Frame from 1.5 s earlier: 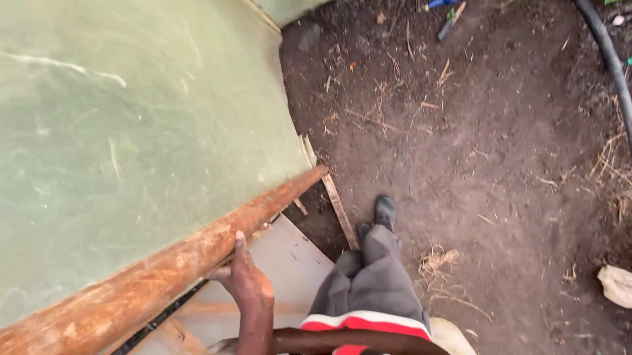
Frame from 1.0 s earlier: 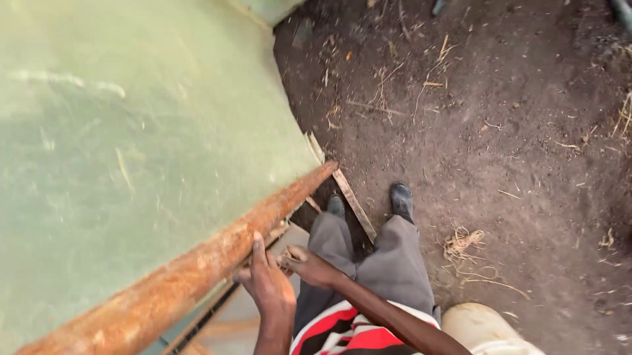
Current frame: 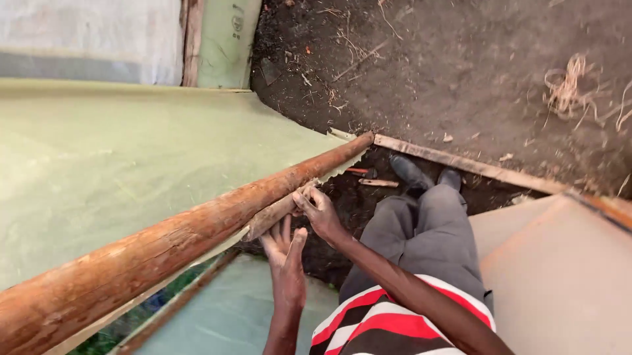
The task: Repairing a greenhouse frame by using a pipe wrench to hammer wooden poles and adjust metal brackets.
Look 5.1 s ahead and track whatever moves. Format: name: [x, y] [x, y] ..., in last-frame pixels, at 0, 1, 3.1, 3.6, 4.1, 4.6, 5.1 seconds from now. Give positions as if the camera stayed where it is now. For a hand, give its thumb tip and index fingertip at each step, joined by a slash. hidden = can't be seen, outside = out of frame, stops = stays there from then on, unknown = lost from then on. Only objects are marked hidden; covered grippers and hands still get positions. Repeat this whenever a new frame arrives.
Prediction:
orange-handled pipe wrench: [362, 172] [362, 172] [362, 172] [362, 177] [377, 218] [355, 296] [353, 299]
short flat wooden batten: [276, 211] [312, 206] hidden hidden hidden [256, 196] [259, 199]
left hand: [302, 232]/[263, 210] [295, 218]/[311, 194] unknown
right hand: [296, 196]/[308, 207] [346, 196]/[337, 203] [340, 170]/[336, 175] [351, 174]/[357, 178] [365, 197]/[353, 199] [348, 244]/[333, 256] [327, 252]/[313, 246]

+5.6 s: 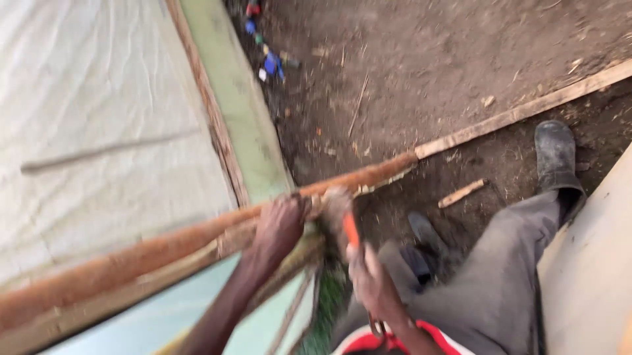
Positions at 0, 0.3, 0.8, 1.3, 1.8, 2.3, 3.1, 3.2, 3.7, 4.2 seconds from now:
orange-handled pipe wrench: [351, 237] [346, 233] [345, 233] [353, 234] [373, 221] [390, 219] [366, 219] [373, 220] [388, 221] [411, 215]
left hand: [291, 202]/[301, 216] [294, 204]/[301, 215] [290, 205]/[305, 212] [290, 207]/[300, 213] [295, 203]/[300, 216] [299, 199]/[297, 219] [299, 204]/[293, 218] [301, 206]/[297, 214] [289, 213]/[292, 190] [281, 216]/[293, 190]
right hand: [352, 246]/[347, 257] [353, 248]/[346, 255] [350, 244]/[338, 244] [355, 242]/[342, 244] [374, 237]/[365, 248] [384, 234]/[376, 244] [365, 235]/[358, 236] [368, 238]/[359, 219] [377, 239]/[367, 251] [394, 234]/[382, 237]

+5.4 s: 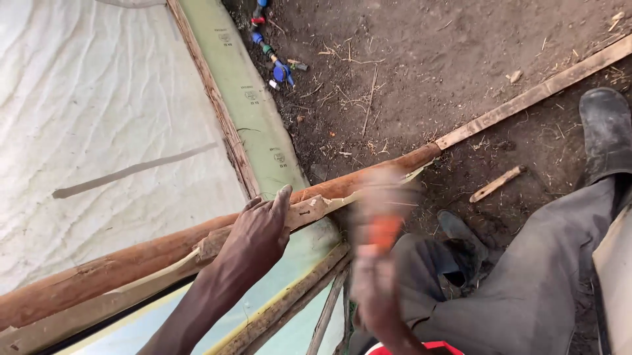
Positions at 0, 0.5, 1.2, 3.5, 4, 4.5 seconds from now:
orange-handled pipe wrench: [380, 227] [463, 248] [438, 240] [482, 314] outside [467, 233]
short flat wooden batten: [263, 227] [270, 225] [267, 228] [267, 226] [262, 231] [246, 238]
left hand: [275, 225]/[283, 186] [275, 225]/[277, 209] [236, 249]/[250, 213] unknown
right hand: [380, 253]/[365, 259] [415, 265]/[397, 286] [426, 264]/[411, 279] outside/[489, 344] outside [478, 246]/[472, 265]

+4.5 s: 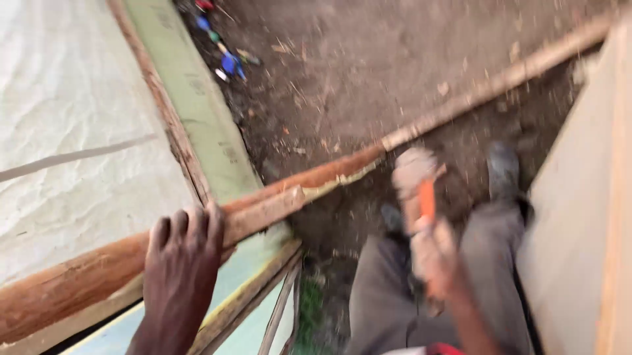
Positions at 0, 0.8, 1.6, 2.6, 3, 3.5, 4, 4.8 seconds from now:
orange-handled pipe wrench: [423, 207] [389, 210] [345, 208] [310, 217] [469, 211] [469, 189] [318, 249] [302, 244]
right hand: [431, 217]/[428, 232] [366, 233]/[360, 247] [351, 225]/[346, 232] [320, 235]/[310, 233] [475, 211]/[444, 234] [454, 208]/[440, 231] [318, 266]/[312, 248] [303, 258]/[299, 238]

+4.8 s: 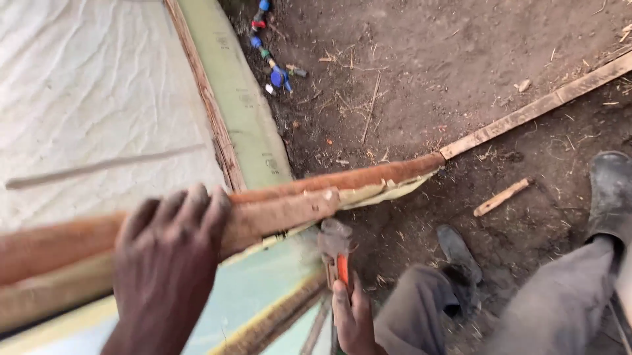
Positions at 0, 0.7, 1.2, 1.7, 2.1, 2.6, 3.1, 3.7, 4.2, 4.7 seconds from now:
orange-handled pipe wrench: [339, 264] [346, 258] [346, 278] [336, 234] [335, 230] [332, 218] [333, 251] [354, 223] [348, 231] [562, 162]
short flat wooden batten: [262, 216] [257, 208] [261, 209] [265, 202] [262, 204] [257, 202] [258, 219] [275, 209] [271, 202] [275, 206]
left hand: [208, 222]/[215, 198] [215, 222]/[219, 207] [211, 217]/[223, 203] [212, 215]/[222, 210] [213, 211]/[220, 215] [212, 211]/[220, 216] [212, 219]/[221, 216] [248, 228]/[256, 194] stops
right hand: [338, 284]/[335, 256] [342, 285]/[338, 265] [342, 293]/[339, 256] [328, 254]/[335, 231] [335, 252]/[335, 229] [329, 243]/[331, 238] [340, 260]/[345, 249] [354, 250]/[341, 237] [368, 258]/[361, 267] [497, 205]/[471, 245]

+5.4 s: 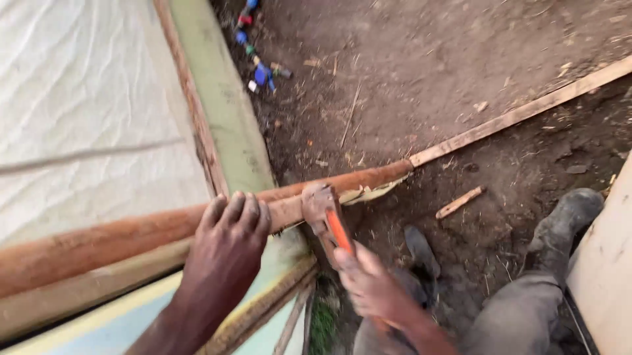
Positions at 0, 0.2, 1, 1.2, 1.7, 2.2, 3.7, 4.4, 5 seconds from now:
orange-handled pipe wrench: [338, 235] [498, 185] [484, 208] [343, 234] [448, 241] [336, 272] [510, 258] [591, 254] [545, 277]
short flat wooden batten: [276, 214] [280, 216] [278, 213] [286, 224] [281, 213] [281, 213] [282, 213] [495, 260] [398, 273]
left hand: [254, 231]/[266, 202] [255, 232]/[267, 201] [255, 231]/[265, 201] [257, 241]/[271, 209] [250, 239]/[271, 204] [258, 238]/[275, 204] [264, 234]/[278, 211] [474, 321]/[457, 254] [400, 292]/[397, 275]
right hand: [347, 251]/[342, 261] [483, 202]/[481, 229] [453, 215]/[436, 243] [347, 241]/[334, 236] [440, 258]/[428, 277] [358, 263]/[355, 259] [496, 266]/[510, 291] [576, 259]/[599, 288] [532, 284]/[554, 304]

